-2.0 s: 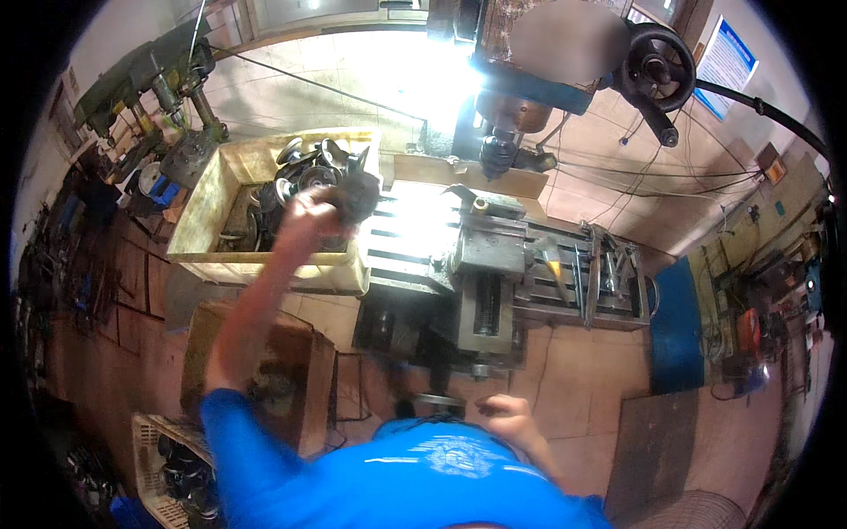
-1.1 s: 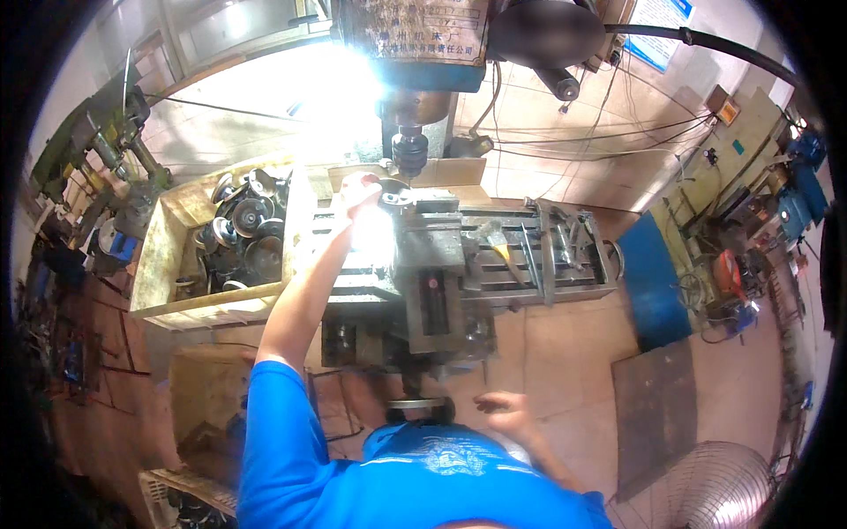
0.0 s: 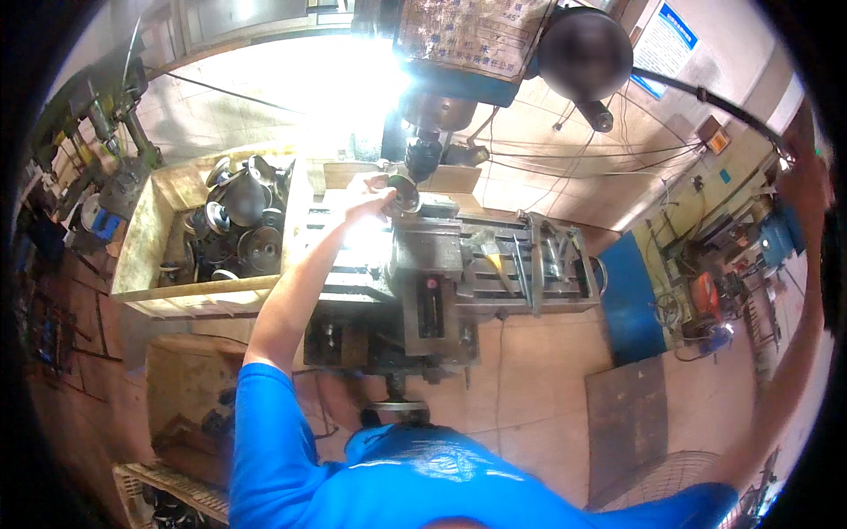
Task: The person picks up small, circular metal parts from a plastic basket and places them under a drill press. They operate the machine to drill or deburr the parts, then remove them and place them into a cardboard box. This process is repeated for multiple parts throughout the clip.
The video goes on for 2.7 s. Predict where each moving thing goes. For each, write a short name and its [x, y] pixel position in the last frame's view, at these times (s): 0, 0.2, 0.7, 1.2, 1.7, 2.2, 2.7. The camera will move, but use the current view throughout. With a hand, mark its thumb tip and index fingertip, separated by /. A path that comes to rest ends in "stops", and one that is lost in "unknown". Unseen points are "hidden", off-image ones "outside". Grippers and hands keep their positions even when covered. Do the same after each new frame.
drill press feed lever: [707, 97] [662, 165] [592, 196] [581, 196] [577, 197] [573, 196] [569, 195]
right hand: [802, 175]/[793, 131] [726, 286]/[722, 234] [591, 294]/[591, 279] [575, 287]/[582, 280] [569, 283]/[576, 277] [563, 281]/[567, 272] [556, 274]/[561, 266]

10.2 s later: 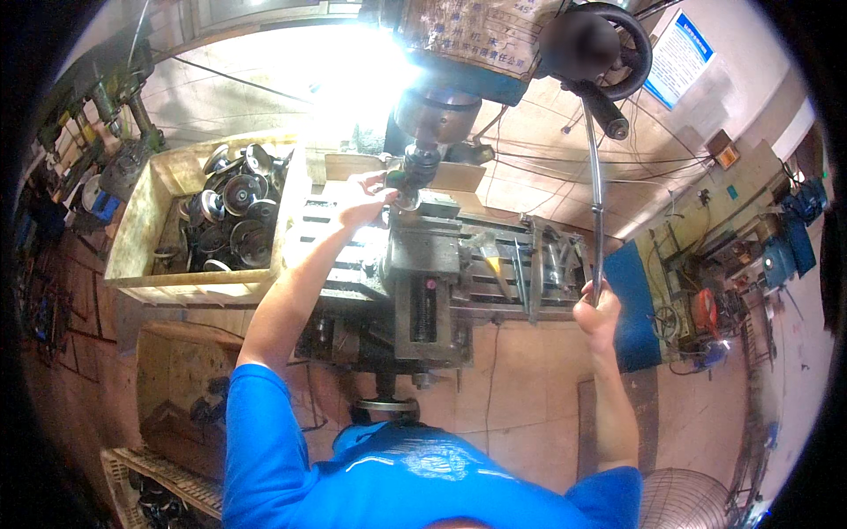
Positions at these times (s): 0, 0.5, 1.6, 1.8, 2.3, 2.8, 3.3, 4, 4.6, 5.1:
round metal pulley with bracket: [401, 192] [401, 192] [400, 192] [400, 192] [400, 192] [401, 191] [400, 191] [401, 190] [405, 189] [371, 184]
drill press feed lever: [597, 209] [594, 208] [587, 206] [586, 205] [582, 204] [577, 202] [573, 199] [597, 207] [726, 100] [726, 100]
left hand: [396, 194]/[390, 175] [397, 194]/[391, 175] [397, 194]/[388, 176] [396, 194]/[386, 175] [396, 194]/[383, 176] [398, 193]/[387, 173] [395, 194]/[387, 176] [400, 196]/[389, 176] [387, 184]/[388, 174] [365, 189]/[364, 173]
right hand: [581, 302]/[586, 295] [575, 299]/[582, 294] [567, 293]/[574, 290] [566, 291]/[573, 289] [560, 283]/[567, 282] [556, 277]/[563, 277] [549, 269]/[557, 270] [581, 304]/[587, 297] [724, 340]/[751, 295] [584, 388]/[586, 363]

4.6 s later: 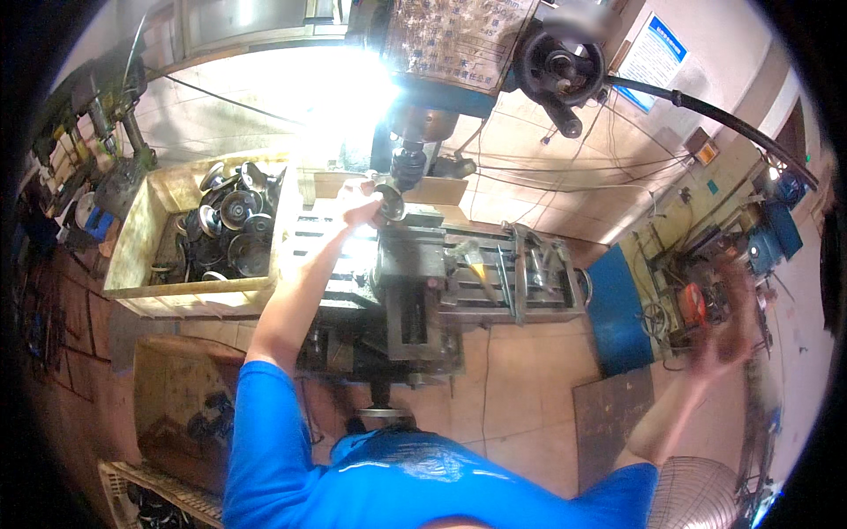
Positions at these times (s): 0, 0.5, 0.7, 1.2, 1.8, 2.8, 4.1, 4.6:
round metal pulley with bracket: [388, 204] [357, 199] [329, 278] [372, 395] [376, 410] [379, 411] [374, 414] [347, 417]
small metal gauge pin: hidden hidden hidden [312, 342] [315, 348] [374, 408] hidden hidden
left hand: [372, 199]/[371, 190] [352, 203]/[350, 189] [317, 271]/[318, 259] [358, 393]/[366, 382] [330, 366]/[325, 360] [364, 414]/[369, 407] [240, 407]/[236, 406] [224, 430]/[218, 428]
right hand: [695, 309]/[716, 264] [568, 372]/[568, 350] [530, 411]/[522, 391] [399, 430]/[381, 422] [398, 434]/[386, 424] [416, 430]/[396, 422] [408, 429]/[396, 421] [378, 427]/[364, 420]

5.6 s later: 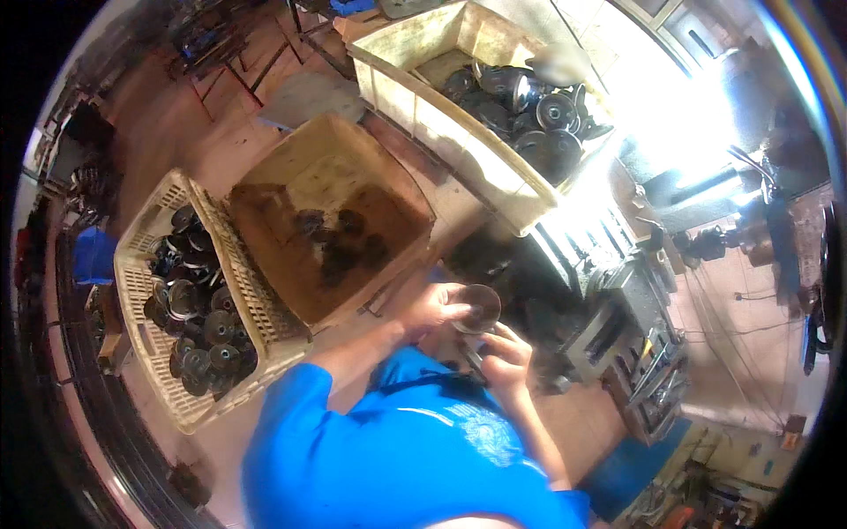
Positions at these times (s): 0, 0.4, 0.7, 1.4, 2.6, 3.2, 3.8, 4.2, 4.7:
round metal pulley with bracket: [475, 309] [471, 331] [464, 328] [458, 322] [456, 323] [457, 321] [465, 323] [459, 320] [366, 236]
dark round metal pulley: [336, 261] [336, 261] [336, 261] [336, 261] [336, 261] [347, 256] [352, 284] stops
dark round metal pulley: [351, 222] [351, 222] [351, 222] [351, 222] [351, 215] [345, 202] stops
left hand: [470, 308]/[480, 297] [323, 224]/[322, 220] [330, 231]/[330, 228] [319, 256]/[319, 249] [343, 211]/[343, 212] [342, 266]/[341, 254] [339, 283]/[346, 273] [344, 261]/[339, 258] [330, 235]/[328, 234]
right hand: [484, 359]/[475, 336] [487, 374]/[477, 351] [475, 364]/[468, 347] [473, 355]/[464, 338] [472, 356]/[462, 340] [475, 353]/[464, 339] [481, 352]/[468, 338] [472, 349]/[461, 335] [371, 249]/[371, 245]

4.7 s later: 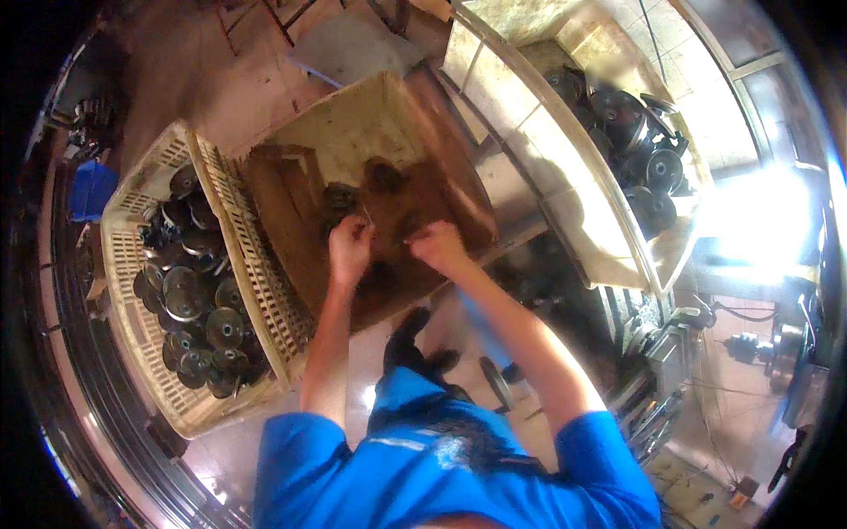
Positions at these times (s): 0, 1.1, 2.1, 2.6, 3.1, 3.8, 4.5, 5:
round metal pulley with bracket: hidden hidden [670, 178] [659, 164] [683, 146] [641, 402] [685, 293] [695, 313]
small metal gauge pin: [367, 220] [521, 317] hidden hidden hidden hidden hidden hidden
left hand: [371, 226]/[368, 223] [519, 325]/[522, 319] [576, 345]/[588, 340] [653, 195]/[658, 195] [675, 149]/[678, 148] [637, 396]/[647, 383] [692, 287]/[694, 274] [703, 318]/[705, 294]
right hand: [416, 250]/[414, 244] [496, 439]/[498, 427] [505, 439]/[510, 430] [527, 432]/[530, 424] [540, 477]/[545, 467] [643, 427]/[650, 407] [639, 501]/[652, 486] outside/[674, 516]

